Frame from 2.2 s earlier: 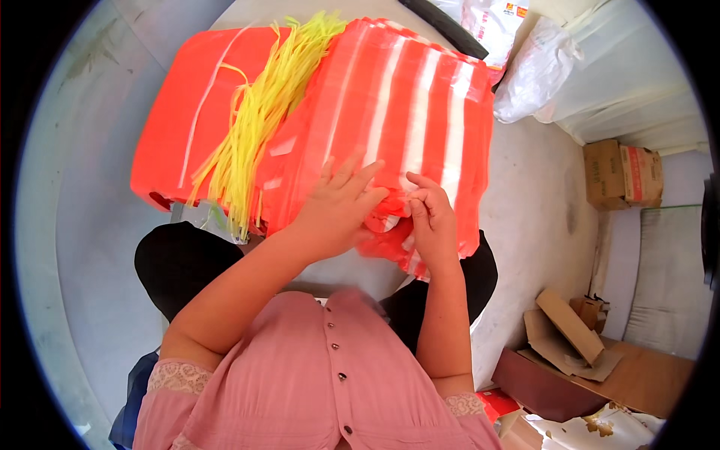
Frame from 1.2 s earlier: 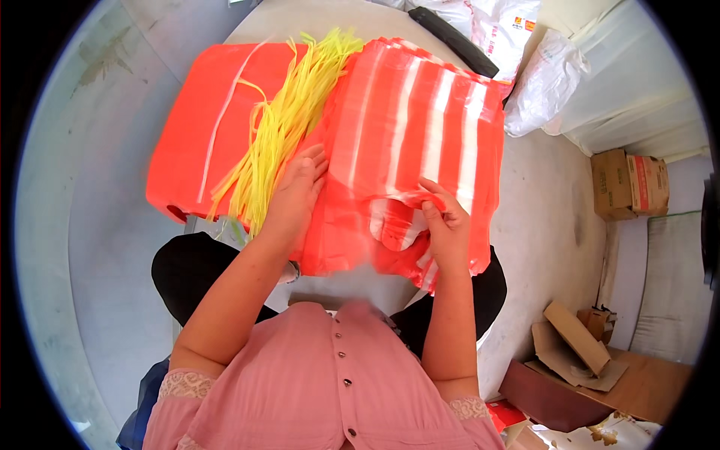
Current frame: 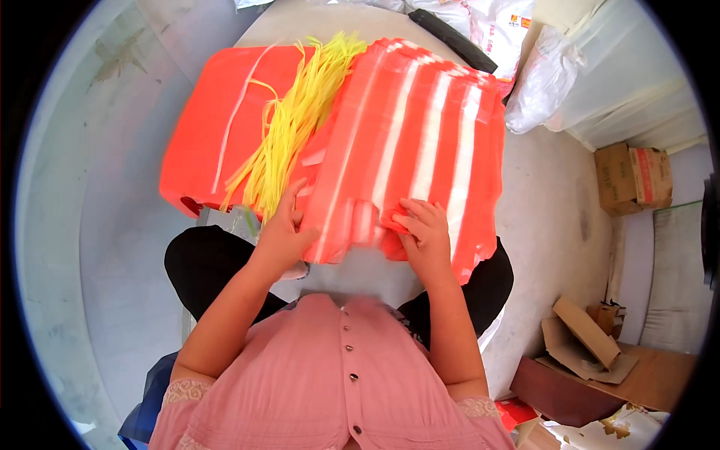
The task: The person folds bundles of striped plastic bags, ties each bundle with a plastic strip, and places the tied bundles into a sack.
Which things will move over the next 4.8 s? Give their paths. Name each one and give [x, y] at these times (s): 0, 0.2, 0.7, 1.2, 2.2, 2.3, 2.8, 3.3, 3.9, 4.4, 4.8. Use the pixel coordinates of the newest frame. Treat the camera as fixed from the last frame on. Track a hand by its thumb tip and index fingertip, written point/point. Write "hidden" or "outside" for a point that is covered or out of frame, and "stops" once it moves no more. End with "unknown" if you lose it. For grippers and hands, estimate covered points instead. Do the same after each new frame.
bundle of red and white striped plastic bags: [399, 155] [403, 153] [417, 144] [416, 143] [416, 150] [415, 150] [414, 140] stops
left hand: [315, 229]/[303, 182] [318, 225]/[311, 175] [381, 191]/[383, 158] [376, 214]/[394, 201] [368, 219]/[383, 212] [370, 222]/[384, 215] [372, 230]/[385, 219] [370, 229]/[380, 220] [381, 225]/[389, 216] [382, 206]/[380, 199] [374, 220]/[390, 199]
right hand: [403, 228]/[398, 217] [402, 231]/[396, 218] [392, 234]/[390, 223] [410, 217]/[414, 205] [460, 266]/[467, 244] [459, 252]/[461, 237] [435, 214]/[421, 195] [410, 208]/[410, 191] [403, 206]/[406, 191] [404, 231]/[400, 213] [408, 223]/[404, 203]

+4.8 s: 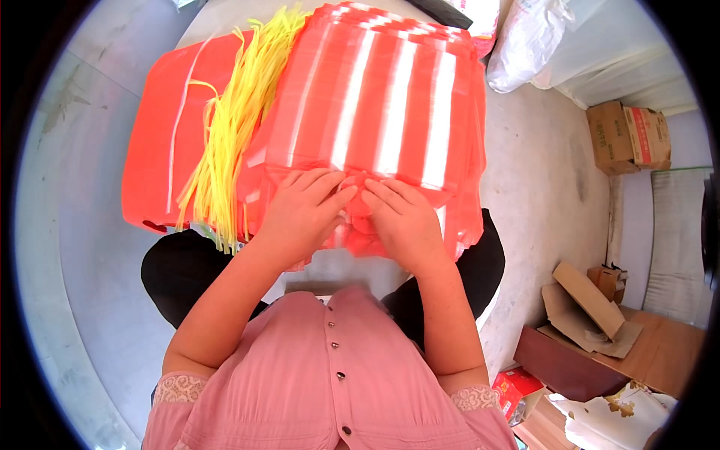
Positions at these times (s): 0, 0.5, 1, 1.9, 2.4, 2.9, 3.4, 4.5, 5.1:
bundle of red and white striped plastic bags: [372, 110] [373, 109] [363, 137] [368, 137] [367, 141] [367, 149] [370, 169] [369, 178] [365, 173]
left hand: [338, 215]/[352, 190] [327, 197]/[344, 177] [298, 213]/[294, 195] [282, 174]/[277, 176] [279, 210]/[284, 179] [263, 200]/[278, 177] [275, 180]/[279, 178] [288, 179]/[277, 164] [287, 199]/[306, 165]
right hand: [378, 214]/[370, 192] [383, 203]/[375, 184] [393, 213]/[396, 217] [445, 200]/[445, 191] [439, 206]/[440, 193] [450, 225]/[442, 201] [454, 199]/[451, 194] [445, 191]/[461, 171] [429, 208]/[419, 177]

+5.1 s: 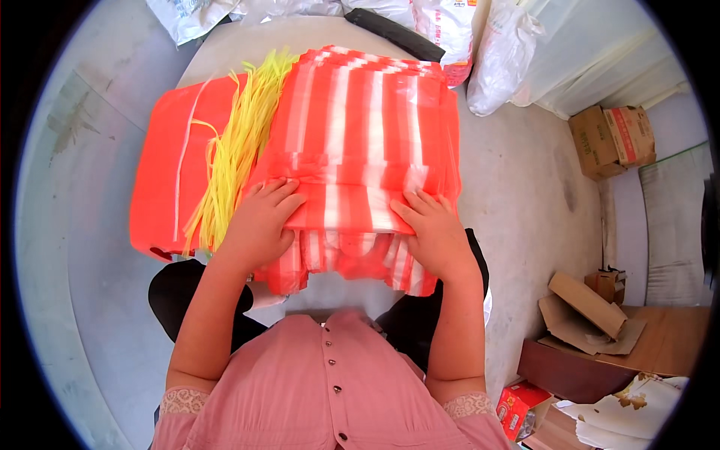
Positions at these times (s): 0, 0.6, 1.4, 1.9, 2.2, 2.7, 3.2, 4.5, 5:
left hand: [283, 228]/[299, 198] [283, 192]/[276, 190] [284, 177]/[268, 168] [317, 224]/[330, 189] [304, 207]/[319, 182] [324, 236]/[321, 198] [331, 239]/[336, 188] [326, 247]/[346, 220] [325, 245]/[341, 219]
right hand: [411, 231]/[399, 203] [432, 215]/[432, 198] [435, 201]/[438, 194] [393, 225]/[385, 195] [414, 218]/[402, 190] [385, 220]/[384, 203] [361, 233]/[349, 222] [394, 152]/[401, 136] [333, 206]/[341, 168]

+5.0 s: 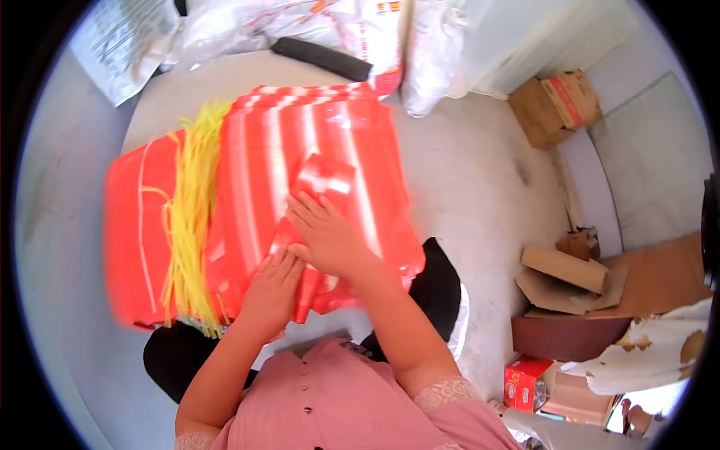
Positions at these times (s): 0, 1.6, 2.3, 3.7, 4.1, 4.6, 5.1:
bundle of red and white striped plastic bags: [309, 231] [307, 248] [314, 265] [325, 268] stops
yellow plastic strip: hidden hidden hidden hidden [181, 264] [212, 218] [226, 234]
left hand: [292, 287]/[301, 258] [300, 320]/[297, 293] [312, 332]/[297, 293] [156, 249]/[163, 246] [156, 241]/[168, 239] [208, 260]/[244, 251] [283, 285]/[290, 281]
right hand: [290, 248]/[290, 209] [308, 283]/[340, 233] [310, 293]/[344, 239] [326, 298]/[354, 245] [324, 300]/[350, 246] [324, 289]/[353, 242] [326, 289]/[346, 247]

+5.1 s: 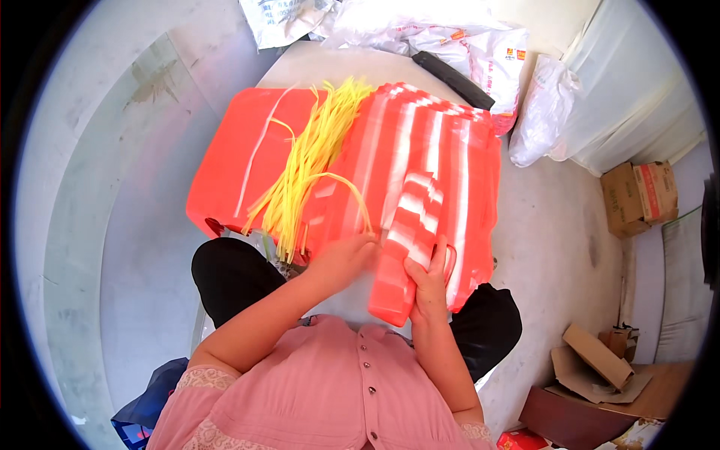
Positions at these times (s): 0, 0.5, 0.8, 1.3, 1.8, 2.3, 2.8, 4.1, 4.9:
bundle of red and white striped plastic bags: [407, 244] [404, 240] [404, 231] [430, 220] [434, 223] [434, 225] [435, 220] [437, 229] [435, 230]
yellow plastic strip: [341, 180] [344, 191] [344, 211] [391, 200] [402, 200] [413, 190] [438, 205] [436, 222] [429, 221]
left hand: [370, 242]/[375, 244] [367, 199]/[388, 208] [394, 220]/[402, 217] [427, 220]/[426, 207] [423, 232]/[423, 212] [416, 232]/[422, 205] [426, 210]/[433, 196] [421, 212]/[416, 208] [410, 217]/[405, 215]
right hand: [404, 261]/[432, 238] [398, 256]/[439, 229] [400, 247]/[439, 221] [465, 236]/[468, 223] [474, 230]/[466, 233] [431, 212]/[419, 204] [422, 212]/[417, 210] [451, 231]/[451, 225] [434, 225]/[435, 235]

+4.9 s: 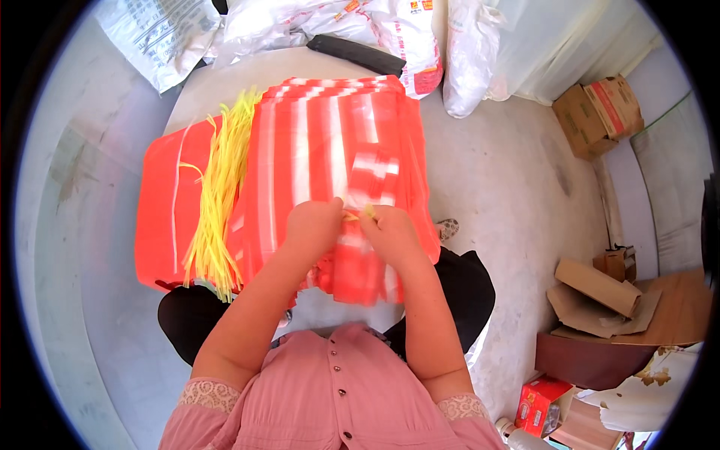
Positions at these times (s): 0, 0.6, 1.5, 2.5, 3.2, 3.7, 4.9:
bundle of red and white striped plastic bags: [364, 223] [366, 223] [364, 227] [365, 226] [363, 226] [363, 227] [381, 216]
yellow plastic strip: [356, 216] [365, 204] [368, 200] [363, 218] [361, 222] [361, 224] [377, 215]
left hand: [335, 217]/[331, 217] [361, 215]/[365, 218] [355, 215]/[351, 214] [353, 220]/[354, 216] [337, 210]/[340, 206] [348, 236]/[344, 217] [372, 269]/[373, 260]
right hand: [360, 220]/[366, 228] [356, 222]/[361, 223] [363, 222]/[361, 208] [367, 219]/[365, 207] [375, 235]/[372, 231] [381, 232]/[389, 205] [394, 213]/[399, 179]

